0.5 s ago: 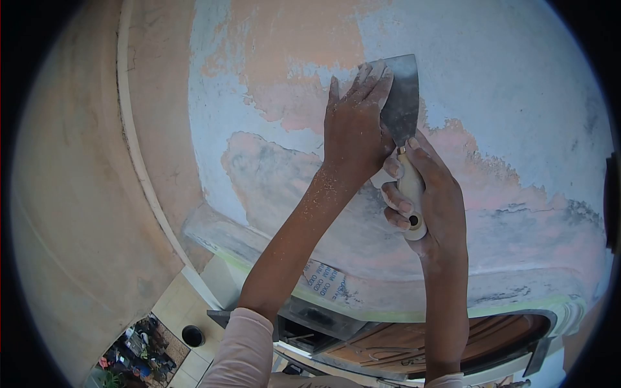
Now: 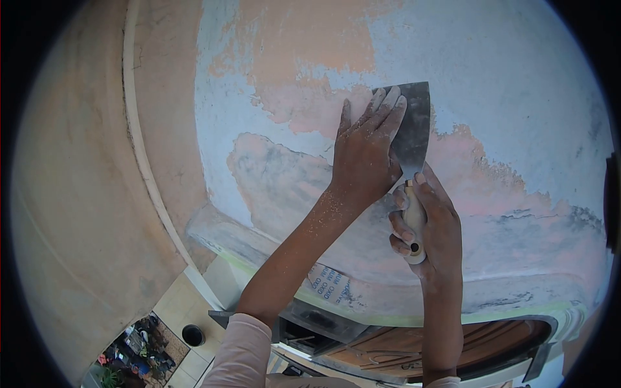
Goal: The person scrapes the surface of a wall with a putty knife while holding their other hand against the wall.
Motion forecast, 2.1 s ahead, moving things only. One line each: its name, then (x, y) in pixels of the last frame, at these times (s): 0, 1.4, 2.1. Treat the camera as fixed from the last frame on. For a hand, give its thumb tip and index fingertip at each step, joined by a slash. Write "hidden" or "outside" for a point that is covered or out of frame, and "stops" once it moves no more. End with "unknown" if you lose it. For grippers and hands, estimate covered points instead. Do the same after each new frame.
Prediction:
metal putty knife with cream handle: (409, 163) (401, 167) (376, 160)
left hand: (386, 140)/(399, 93) (380, 145)/(384, 97) (359, 137)/(364, 93)
right hand: (418, 172)/(400, 154) (407, 173)/(388, 158) (380, 166)/(362, 160)

